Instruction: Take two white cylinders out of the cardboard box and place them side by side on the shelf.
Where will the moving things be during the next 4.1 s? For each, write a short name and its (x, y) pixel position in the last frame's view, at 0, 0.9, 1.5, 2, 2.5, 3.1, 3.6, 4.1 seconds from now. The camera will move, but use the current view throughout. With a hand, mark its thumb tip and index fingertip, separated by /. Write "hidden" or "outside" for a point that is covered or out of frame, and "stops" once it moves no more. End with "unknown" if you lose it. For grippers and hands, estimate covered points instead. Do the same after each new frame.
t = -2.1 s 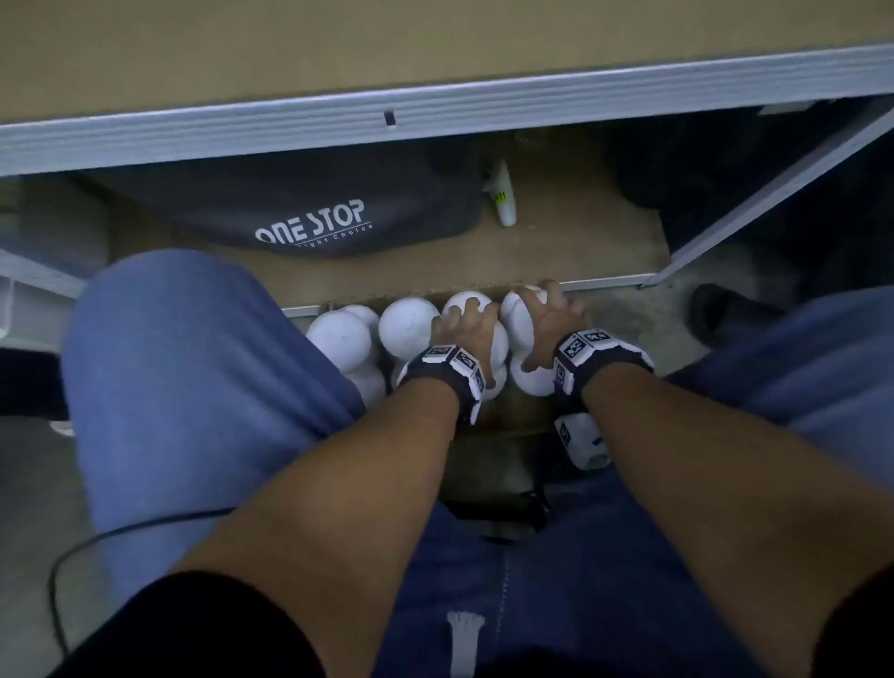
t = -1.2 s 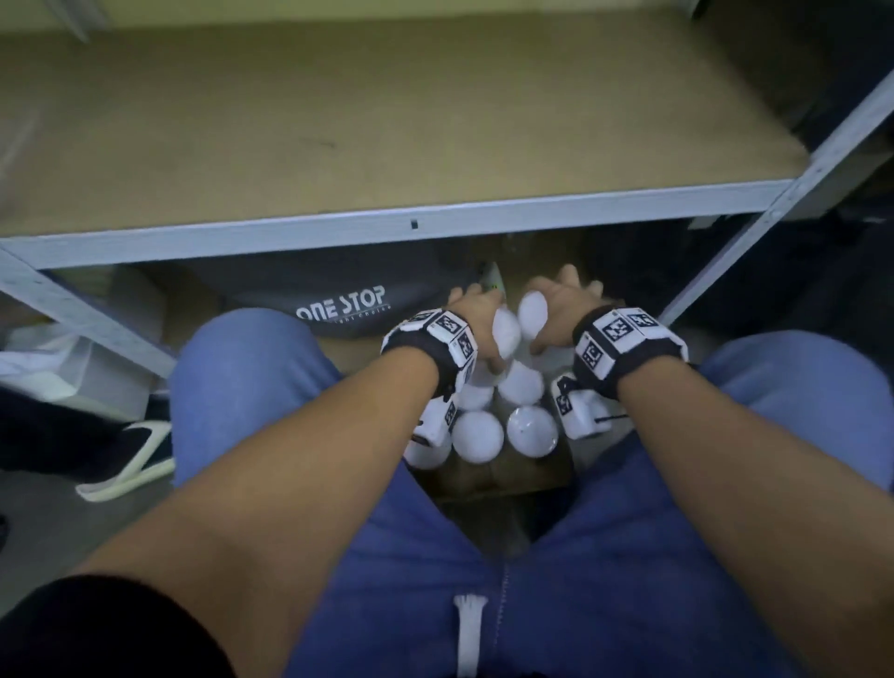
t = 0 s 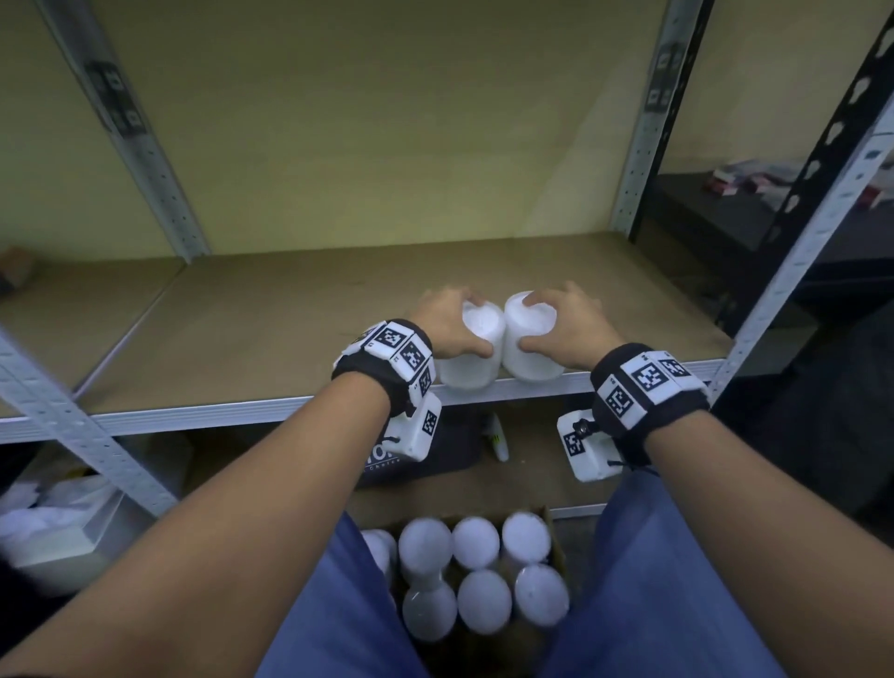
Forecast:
white cylinder: (472, 344) (477, 343) (495, 300) (511, 258) (521, 236) (522, 232) (509, 236) (509, 236)
white cylinder: (531, 337) (531, 336) (542, 299) (547, 257) (550, 235) (551, 230) (559, 234) (559, 234)
left hand: (493, 352)/(481, 304) (477, 337)/(479, 329) (492, 293)/(497, 288) (506, 249)/(511, 249) (513, 226)/(520, 226) (520, 221)/(518, 210) (495, 246)/(489, 224) (430, 329)/(418, 293)
right hand: (518, 344)/(526, 304) (547, 332)/(534, 320) (553, 295)/(543, 285) (560, 250)/(555, 246) (561, 227)/(557, 224) (557, 231)/(557, 213) (551, 252)/(549, 223) (488, 331)/(487, 295)

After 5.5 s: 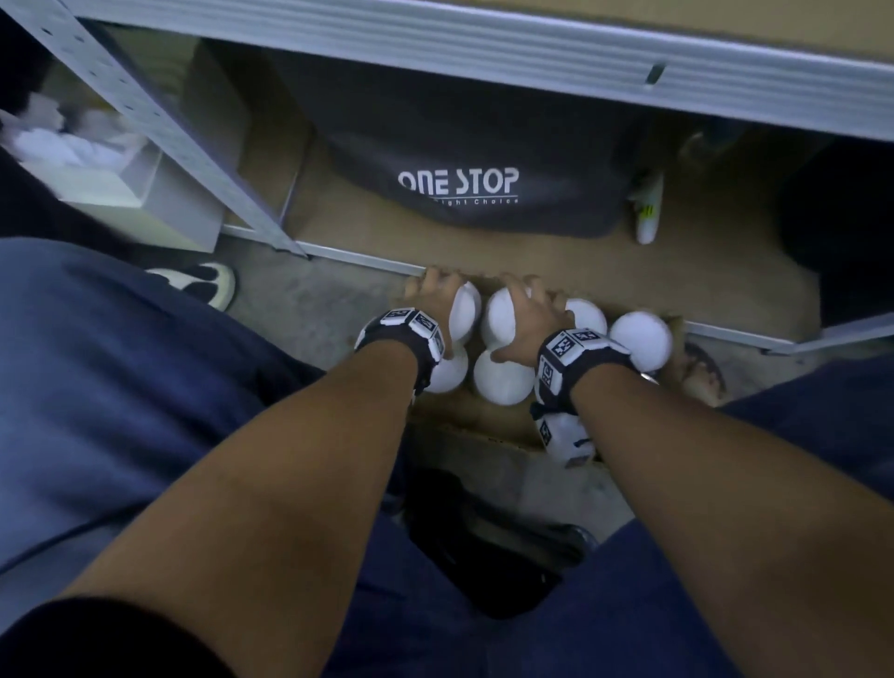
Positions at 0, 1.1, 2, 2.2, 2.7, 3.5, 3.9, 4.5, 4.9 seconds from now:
white cylinder: (455, 310) (496, 223) outside outside outside outside outside outside outside
white cylinder: (508, 319) (599, 238) outside outside outside outside outside outside outside
left hand: (450, 363)/(457, 288) (516, 300)/(553, 170) outside outside outside outside outside outside outside
right hand: (492, 361)/(502, 284) (608, 310)/(598, 183) outside outside outside outside outside outside outside

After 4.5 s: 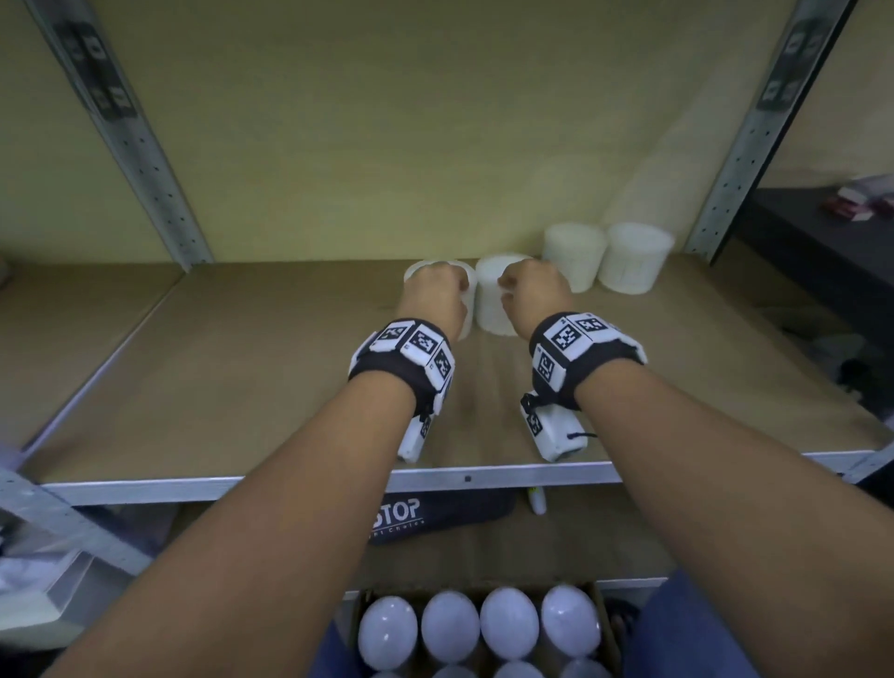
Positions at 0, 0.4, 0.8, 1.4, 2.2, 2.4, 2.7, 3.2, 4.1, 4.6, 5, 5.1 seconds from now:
white cylinder: (443, 294) (458, 269) (464, 259) (453, 258) stops
white cylinder: (500, 292) (501, 267) (502, 256) (512, 256) stops
white cylinder: (518, 671) (518, 671) (518, 671) (518, 671) (518, 671) (518, 671) (518, 671) outside (526, 596) (456, 448) (439, 411) (439, 411)
white cylinder: (584, 670) (584, 670) (584, 670) (584, 670) (584, 670) (584, 670) (584, 670) outside (600, 616) (554, 460) (515, 411) (515, 409)
left hand: (451, 292)/(463, 278) (458, 266)/(468, 252) (460, 251)/(469, 235) (467, 292)/(462, 253) (546, 582)/(537, 554) (536, 640)/(527, 613) outside/(528, 647) outside (547, 657)/(535, 551) (478, 496)/(463, 380) (456, 429)/(435, 360) (456, 430)/(435, 360)
right hand: (511, 289)/(501, 276) (516, 261)/(505, 249) (521, 252)/(510, 247) (545, 295)/(538, 276) (585, 572)/(575, 566) (591, 626)/(590, 611) outside/(569, 638) outside (583, 650)/(581, 553) (524, 476)/(530, 384) (492, 421)/(495, 358) (493, 423)/(499, 357)

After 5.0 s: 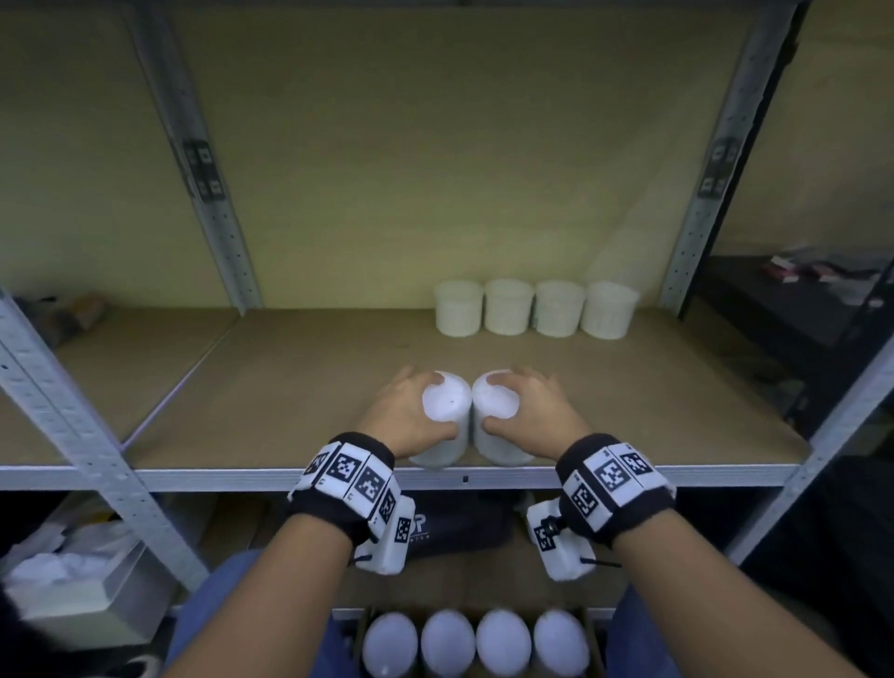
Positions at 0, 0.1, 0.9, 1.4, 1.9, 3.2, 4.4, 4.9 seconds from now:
white cylinder: (443, 418) (443, 418) (421, 407) (372, 370) (362, 337) (360, 311) stops
white cylinder: (500, 417) (500, 415) (487, 408) (423, 366) (405, 334) (410, 310) stops
left hand: (455, 428)/(441, 378) (455, 429)/(441, 379) (426, 407)/(439, 384) (367, 367)/(376, 349) (355, 330)/(362, 318) (398, 335)/(395, 340) (433, 631)/(429, 620) outside/(412, 660)
right hand: (482, 422)/(487, 378) (484, 424)/(490, 378) (485, 408)/(487, 395) (421, 364)/(423, 355) (402, 326)/(406, 320) (450, 362)/(444, 351) (491, 631)/(491, 619) outside/(448, 673)

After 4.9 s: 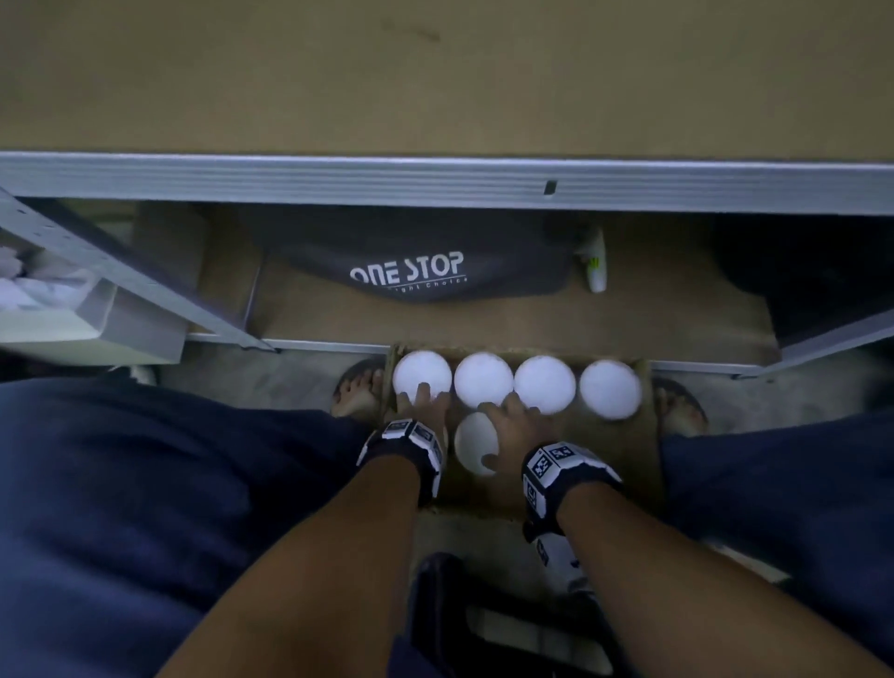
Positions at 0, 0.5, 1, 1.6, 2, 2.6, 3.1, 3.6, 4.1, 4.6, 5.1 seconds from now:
white cylinder: (426, 453) (424, 441) (435, 411) (496, 327) (574, 113) (591, 31) (594, 27) (630, 12) outside outside outside
white cylinder: (482, 442) (479, 444) (519, 428) (641, 346) (821, 114) (756, 42) (764, 38) (796, 12) outside outside outside
left hand: (449, 444)/(446, 397) (440, 460)/(437, 427) (452, 425)/(450, 364) (527, 368)/(534, 218) (643, 144)/outside (664, 24)/outside outside outside outside outside outside
right hand: (484, 463)/(485, 411) (464, 484)/(465, 424) (506, 476)/(494, 387) (650, 404)/(601, 245) (829, 207)/outside (758, 33)/outside outside outside outside outside outside

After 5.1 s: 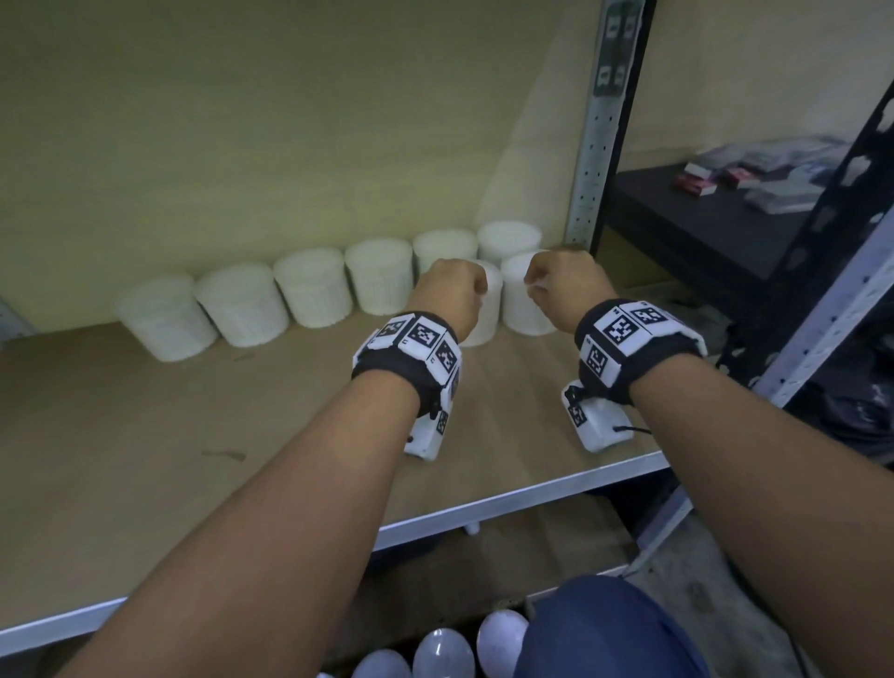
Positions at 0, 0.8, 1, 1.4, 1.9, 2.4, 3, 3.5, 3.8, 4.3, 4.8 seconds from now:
white cylinder: (443, 656) (443, 656) (443, 656) (443, 656) (452, 662) (456, 667) (457, 665) (459, 630) (427, 610) (329, 491) (321, 473)
white cylinder: (501, 642) (501, 642) (501, 642) (501, 642) (506, 645) (509, 646) (516, 657) (525, 626) (511, 607) (416, 475) (396, 457)
left hand: (474, 291)/(481, 287) (477, 410)/(470, 375) (468, 485)/(466, 463) (459, 550)/(471, 537) outside/(453, 625) outside/(470, 629) outside/(458, 619) outside/(464, 595) outside/(431, 564) (310, 596)/(294, 449) (303, 526)/(290, 440)
right hand: (535, 285)/(529, 280) (513, 411)/(509, 384) (512, 499)/(504, 479) (520, 613)/(517, 588) (502, 668)/(498, 612) outside/(487, 610) outside/(516, 624) outside/(521, 583) outside/(493, 557) (383, 563)/(387, 412) (361, 507)/(368, 415)

